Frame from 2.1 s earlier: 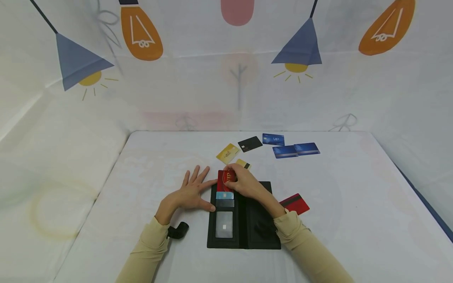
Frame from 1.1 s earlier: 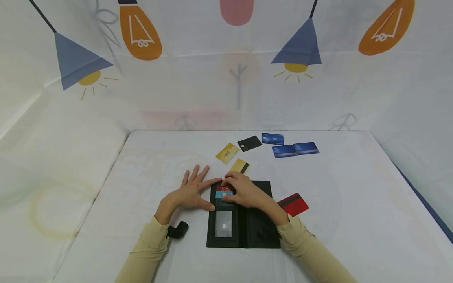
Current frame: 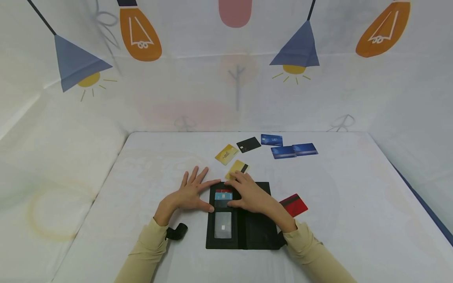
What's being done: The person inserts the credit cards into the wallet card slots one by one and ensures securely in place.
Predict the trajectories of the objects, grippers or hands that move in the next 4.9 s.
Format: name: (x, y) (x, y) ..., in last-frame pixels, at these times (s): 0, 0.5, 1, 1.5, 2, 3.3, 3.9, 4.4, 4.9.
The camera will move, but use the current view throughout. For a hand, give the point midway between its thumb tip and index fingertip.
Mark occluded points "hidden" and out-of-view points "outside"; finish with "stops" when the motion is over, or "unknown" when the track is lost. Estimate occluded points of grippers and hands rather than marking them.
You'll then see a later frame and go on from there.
blue card with stripe: (283, 153) (283, 153) (283, 153) (283, 153) (283, 152) (283, 153) (288, 155) (290, 161) (292, 165)
right hand: (227, 196) (243, 180) (256, 171) (267, 163) (278, 154) (280, 154) (285, 157) (288, 161) (292, 160)

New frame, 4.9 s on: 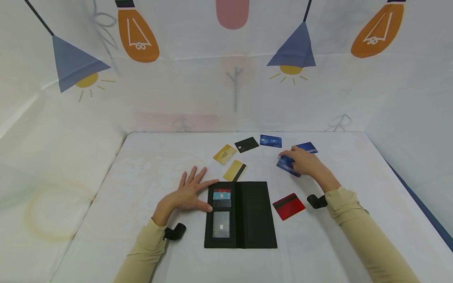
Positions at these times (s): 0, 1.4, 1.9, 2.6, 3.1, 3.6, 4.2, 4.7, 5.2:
blue card with stripe: (289, 165) (263, 155) (246, 159) (229, 169) (223, 176) (223, 177) (223, 176) (222, 177) (223, 184)
right hand: (290, 160) (266, 147) (249, 153) (231, 163) (226, 170) (226, 172) (225, 171) (225, 174) (226, 183)

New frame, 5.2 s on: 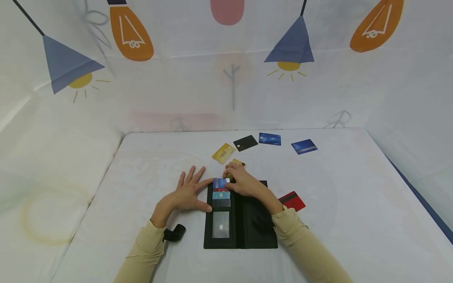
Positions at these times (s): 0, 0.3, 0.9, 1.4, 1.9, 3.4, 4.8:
gold card with black stripe: (236, 165) (236, 165) (236, 165) (236, 165) (236, 165) (278, 160) (280, 161)
black bifold wallet: (240, 215) (240, 215) (240, 215) (240, 215) (240, 215) (242, 205) (242, 205)
right hand: (225, 183) (224, 186) (225, 191) (226, 194) (229, 189) (286, 163) (286, 158)

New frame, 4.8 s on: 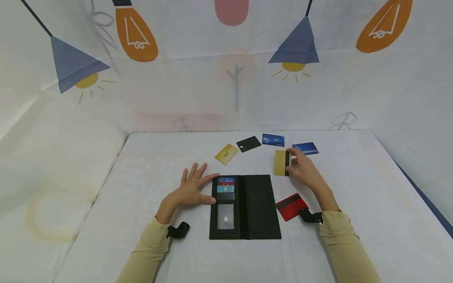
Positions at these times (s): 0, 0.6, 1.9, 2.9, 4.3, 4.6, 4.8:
gold card with black stripe: (283, 163) (280, 163) (260, 186) (260, 190) (260, 191) (259, 194) (259, 195)
right hand: (290, 159) (288, 157) (268, 179) (267, 185) (263, 190) (261, 197) (261, 200)

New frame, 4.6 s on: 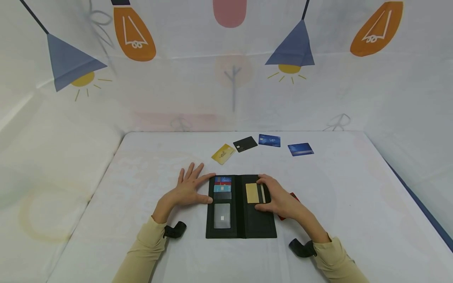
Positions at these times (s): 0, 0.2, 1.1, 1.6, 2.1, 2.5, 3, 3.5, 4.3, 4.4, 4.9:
red card with black stripe: (287, 207) (287, 207) (287, 207) (287, 207) (287, 207) (287, 207) (288, 207) (292, 201) (293, 198) (294, 194) (297, 176)
right hand: (257, 196) (257, 199) (260, 209) (260, 208) (265, 204) (275, 204) (287, 209) (292, 202) (294, 194) (295, 191) (300, 173)

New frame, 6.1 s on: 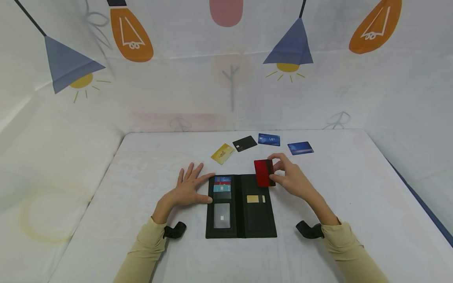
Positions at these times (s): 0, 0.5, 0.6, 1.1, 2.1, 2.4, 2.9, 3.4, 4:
red card with black stripe: (265, 173) (255, 181) (255, 181) (257, 181) (256, 182) (256, 183) (255, 186) (255, 189) (255, 190)
right hand: (272, 168) (263, 176) (262, 176) (262, 177) (259, 184) (259, 187) (257, 191) (258, 196) (258, 197)

